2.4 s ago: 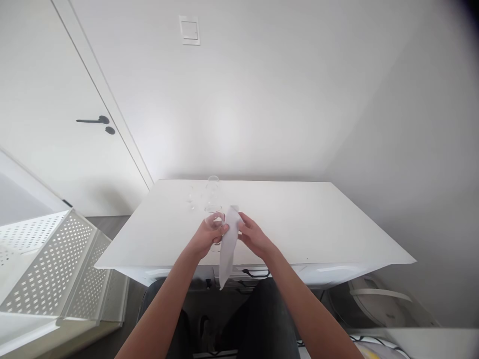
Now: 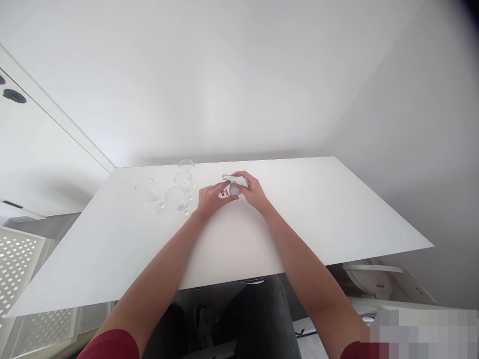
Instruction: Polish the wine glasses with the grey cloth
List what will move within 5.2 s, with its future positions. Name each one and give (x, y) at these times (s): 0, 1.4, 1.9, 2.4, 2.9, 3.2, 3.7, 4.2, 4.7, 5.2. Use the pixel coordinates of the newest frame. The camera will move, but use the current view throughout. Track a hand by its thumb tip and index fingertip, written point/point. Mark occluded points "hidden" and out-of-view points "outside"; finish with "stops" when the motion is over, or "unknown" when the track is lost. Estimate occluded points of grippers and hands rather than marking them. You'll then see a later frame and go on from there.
grey cloth: (237, 183) (242, 181) (251, 171) (240, 174) (238, 180) (243, 177) (233, 173) (245, 179) (245, 171) (241, 179)
clear wine glass: (232, 187) (237, 184) (237, 177) (235, 182) (235, 186) (236, 182) (230, 184) (238, 185) (230, 177) (236, 185)
left hand: (235, 195)/(230, 186) (232, 192)/(229, 189) (229, 186)/(223, 191) (230, 188)/(227, 194) (235, 193)/(228, 197) (231, 189)/(227, 191) (223, 188)/(220, 192) (235, 193)/(229, 194) (226, 182)/(224, 191) (233, 194)/(226, 199)
right hand: (234, 184)/(232, 177) (243, 178)/(242, 177) (258, 167)/(252, 164) (252, 171)/(238, 168) (238, 178)/(238, 182) (252, 168)/(241, 169) (229, 189)/(223, 178) (249, 169)/(242, 173) (246, 172)/(241, 164) (235, 179)/(233, 177)

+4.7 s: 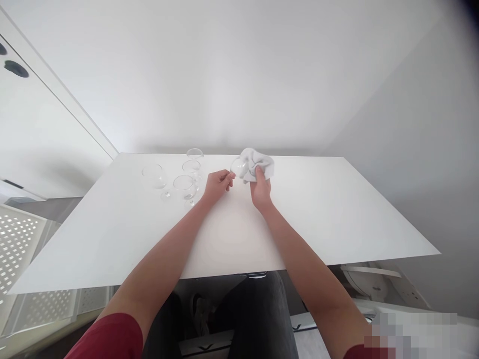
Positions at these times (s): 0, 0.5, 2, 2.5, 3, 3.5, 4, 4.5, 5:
grey cloth: (256, 165) (250, 173) (239, 179) (235, 181) (236, 183) (235, 183) (236, 183) (240, 183) hidden
clear wine glass: (239, 170) (244, 179) (227, 170) stops
left hand: (234, 174)/(232, 184) (241, 188)/(233, 193) (228, 168)/(230, 162) (220, 163)/(228, 160) (222, 164)/(229, 160) (221, 164)/(226, 160) (220, 163)/(224, 160) (218, 164)/(223, 160) (225, 170)/(223, 155)
right hand: (258, 166)/(251, 157) (245, 172)/(242, 170) (230, 178)/(230, 180) (238, 174)/(231, 176) (234, 177)/(234, 177) (229, 182)/(233, 177) (231, 179)/(233, 176) (236, 174)/(235, 176) unknown

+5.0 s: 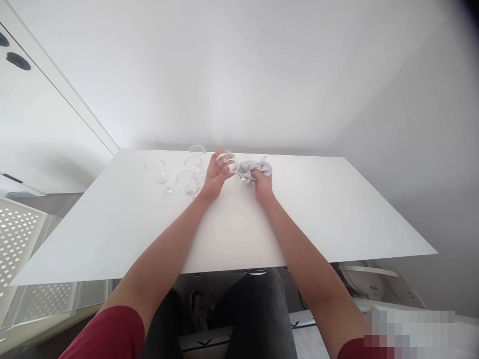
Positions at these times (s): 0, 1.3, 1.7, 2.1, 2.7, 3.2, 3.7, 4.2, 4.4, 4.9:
grey cloth: hidden (247, 176) (247, 173) (249, 174) (257, 175) (234, 189) (235, 186) (257, 173) (261, 172) (252, 172)
clear wine glass: (228, 164) (229, 164) (226, 164) (229, 165) (228, 164) (230, 166) (235, 163) (272, 156) (281, 156) (280, 156)
left hand: (227, 166)/(225, 151) (227, 168)/(227, 152) (230, 169)/(226, 151) (233, 173)/(230, 155) (231, 171)/(228, 152) (235, 171)/(230, 154) (237, 172)/(226, 149) (231, 165)/(225, 152) (230, 165)/(225, 153) (217, 159)/(218, 158)

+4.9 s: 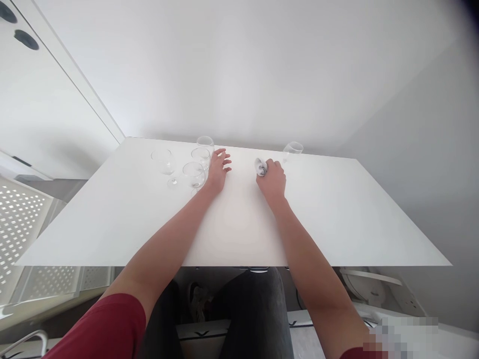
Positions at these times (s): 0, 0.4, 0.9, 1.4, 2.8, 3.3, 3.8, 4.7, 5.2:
grey cloth: (260, 168) (253, 171) (252, 172) (252, 172) (220, 199) hidden hidden (264, 163) (267, 161)
clear wine glass: (195, 176) (195, 176) (195, 176) (195, 176) (195, 176) hidden hidden (244, 157) (244, 159)
left hand: (225, 152)/(225, 152) (218, 148)/(222, 152) (211, 146)/(222, 151) (207, 147)/(222, 151) (223, 151)/(222, 155) (223, 151)/(224, 156) (220, 145)/(242, 156) (238, 153)/(246, 156) (240, 154)/(245, 157)
right hand: (264, 175)/(263, 170) (257, 177)/(255, 175) (254, 178)/(254, 178) (254, 179)/(253, 176) (222, 196)/(208, 174) unknown

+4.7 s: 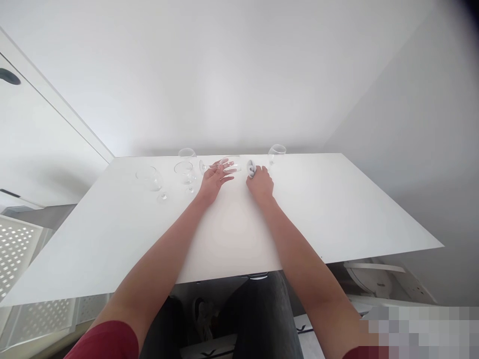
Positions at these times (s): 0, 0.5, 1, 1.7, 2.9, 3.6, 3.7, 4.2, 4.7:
grey cloth: (251, 169) (253, 167) (247, 172) (234, 174) (253, 171) (252, 167) (255, 166) (241, 168) (244, 173)
clear wine glass: (229, 166) (229, 167) (230, 168) (230, 170) (246, 171) (248, 170) (248, 170) (230, 160) (238, 168)
left hand: (222, 163)/(230, 165) (223, 163)/(230, 166) (224, 166)/(231, 168) (228, 168)/(231, 175) (231, 172)/(238, 171) (236, 184)/(240, 187) (234, 179)/(237, 185) (229, 171)/(233, 172) (237, 178)/(238, 182)
right hand: (252, 178)/(253, 174) (250, 174)/(250, 171) (252, 161)/(250, 168) (234, 180)/(236, 161) (257, 165)/(258, 156) (263, 161)/(259, 156) (269, 160)/(268, 155) (253, 163)/(248, 169) (250, 163)/(234, 168)

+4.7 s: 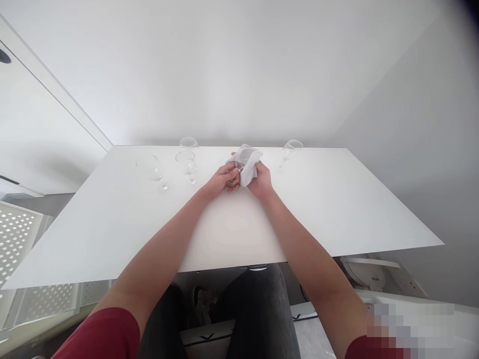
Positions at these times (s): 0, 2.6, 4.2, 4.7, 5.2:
grey cloth: (248, 165) (242, 169) (245, 170) (256, 172) (258, 177)
clear wine glass: (242, 160) (244, 158) (249, 159) (249, 164) (251, 168)
left hand: (241, 169)/(241, 174) (241, 177)/(237, 181) (242, 170)/(239, 154) (248, 176)/(245, 180) (249, 181)/(247, 182)
right hand: (255, 154)/(238, 159) (237, 165)/(236, 164) (246, 160)/(248, 158) (259, 156)/(251, 156) (263, 153)/(252, 158)

